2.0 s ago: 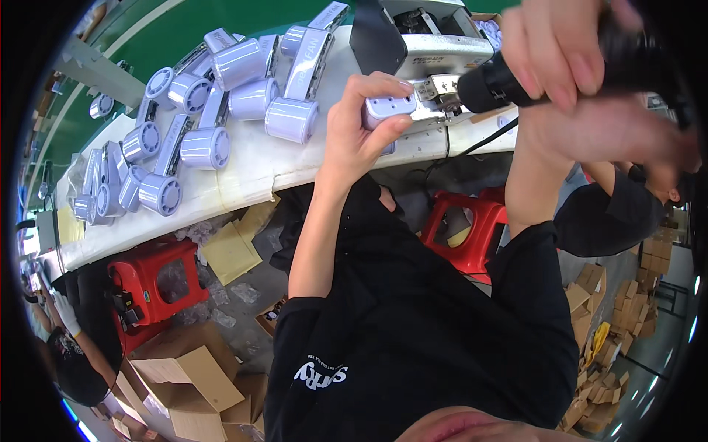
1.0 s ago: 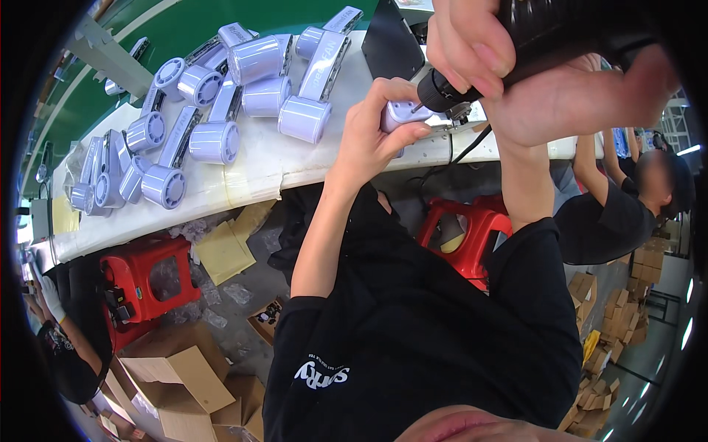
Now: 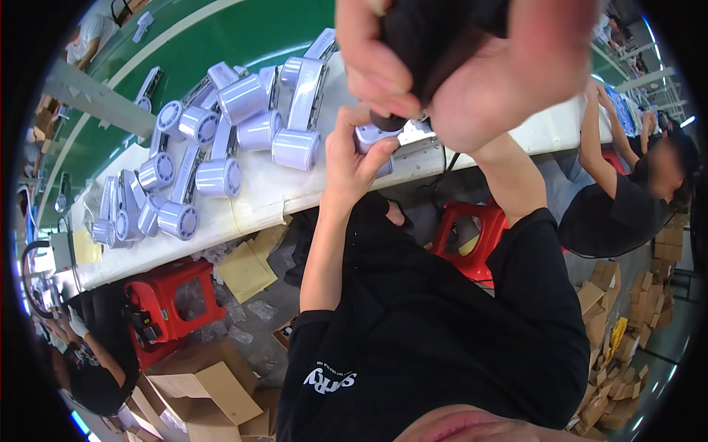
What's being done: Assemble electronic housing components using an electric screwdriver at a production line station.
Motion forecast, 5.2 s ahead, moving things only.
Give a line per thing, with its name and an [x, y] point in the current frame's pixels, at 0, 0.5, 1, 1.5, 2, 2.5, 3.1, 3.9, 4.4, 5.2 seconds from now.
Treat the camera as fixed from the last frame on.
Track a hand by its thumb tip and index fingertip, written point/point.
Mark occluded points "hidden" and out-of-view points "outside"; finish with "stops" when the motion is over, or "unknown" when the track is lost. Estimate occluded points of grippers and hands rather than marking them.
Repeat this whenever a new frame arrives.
black electric screwdriver: [431, 44] [585, 40] [479, 53] [484, 50] [617, 58] [512, 59] [543, 67] [549, 82] [470, 12] [453, 35]
lavender handheld fan housing: [376, 144] [393, 57] outside [394, 2] [394, 2] [394, 2] hidden hidden hidden hidden
lavender handheld fan housing: hidden [414, 9] [414, 9] outside [479, 18] [417, 156] [377, 151] [378, 138] stops
small lavender end cap: hidden hidden hidden hidden [559, 72] [443, 154] [373, 139] [376, 129] [383, 129] [387, 133]
left hand: [400, 138]/[374, 119] [367, 85]/[343, 57] [377, 1]/outside outside [506, 59]/outside [461, 200]/[437, 114] [397, 152]/[377, 118] [400, 142]/[380, 113] [405, 143]/[382, 113] [413, 149]/[384, 118]
right hand: outside [603, 44]/[555, 20] [500, 81]/[499, 61] [502, 76]/[504, 56] [569, 60]/[558, 56] [453, 153]/[454, 107] [596, 111]/[537, 70] unknown

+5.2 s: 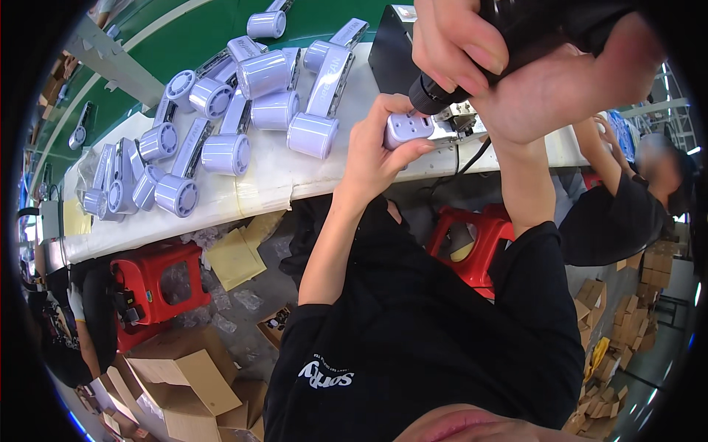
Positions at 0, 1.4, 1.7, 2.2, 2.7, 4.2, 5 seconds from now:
black electric screwdriver: [514, 42] [558, 95] [584, 110] [551, 79] [585, 110] [523, 53] [630, 74]
lavender handheld fan housing: [406, 131] [398, 136] [401, 134] [404, 135] [403, 132] [407, 132] [371, 141]
small lavender end cap: [410, 127] [402, 129] [405, 127] [409, 129] [407, 125] [411, 127] [377, 128]
left hand: [436, 146]/[409, 112] [428, 146]/[409, 115] [430, 145]/[411, 114] [431, 144]/[413, 113] [429, 141]/[410, 111] [434, 143]/[414, 116] [413, 142]/[392, 107]

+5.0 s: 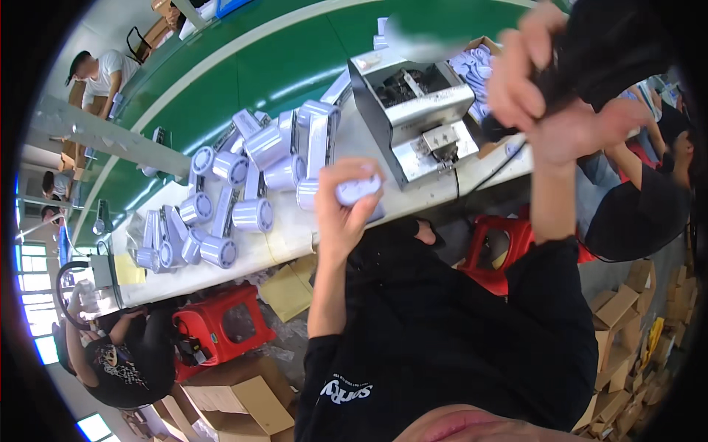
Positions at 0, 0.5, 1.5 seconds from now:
black electric screwdriver: [581, 66] [496, 77] [585, 76]
lavender handheld fan housing: [361, 196] [303, 35] [442, 15]
lavender handheld fan housing: [382, 35] [382, 35] outside
left hand: [390, 194]/[370, 165] [357, 26]/[339, 19] [430, 9]/outside
right hand: [634, 120]/[542, 66] [510, 106]/[510, 86] [544, 90]/[544, 89]

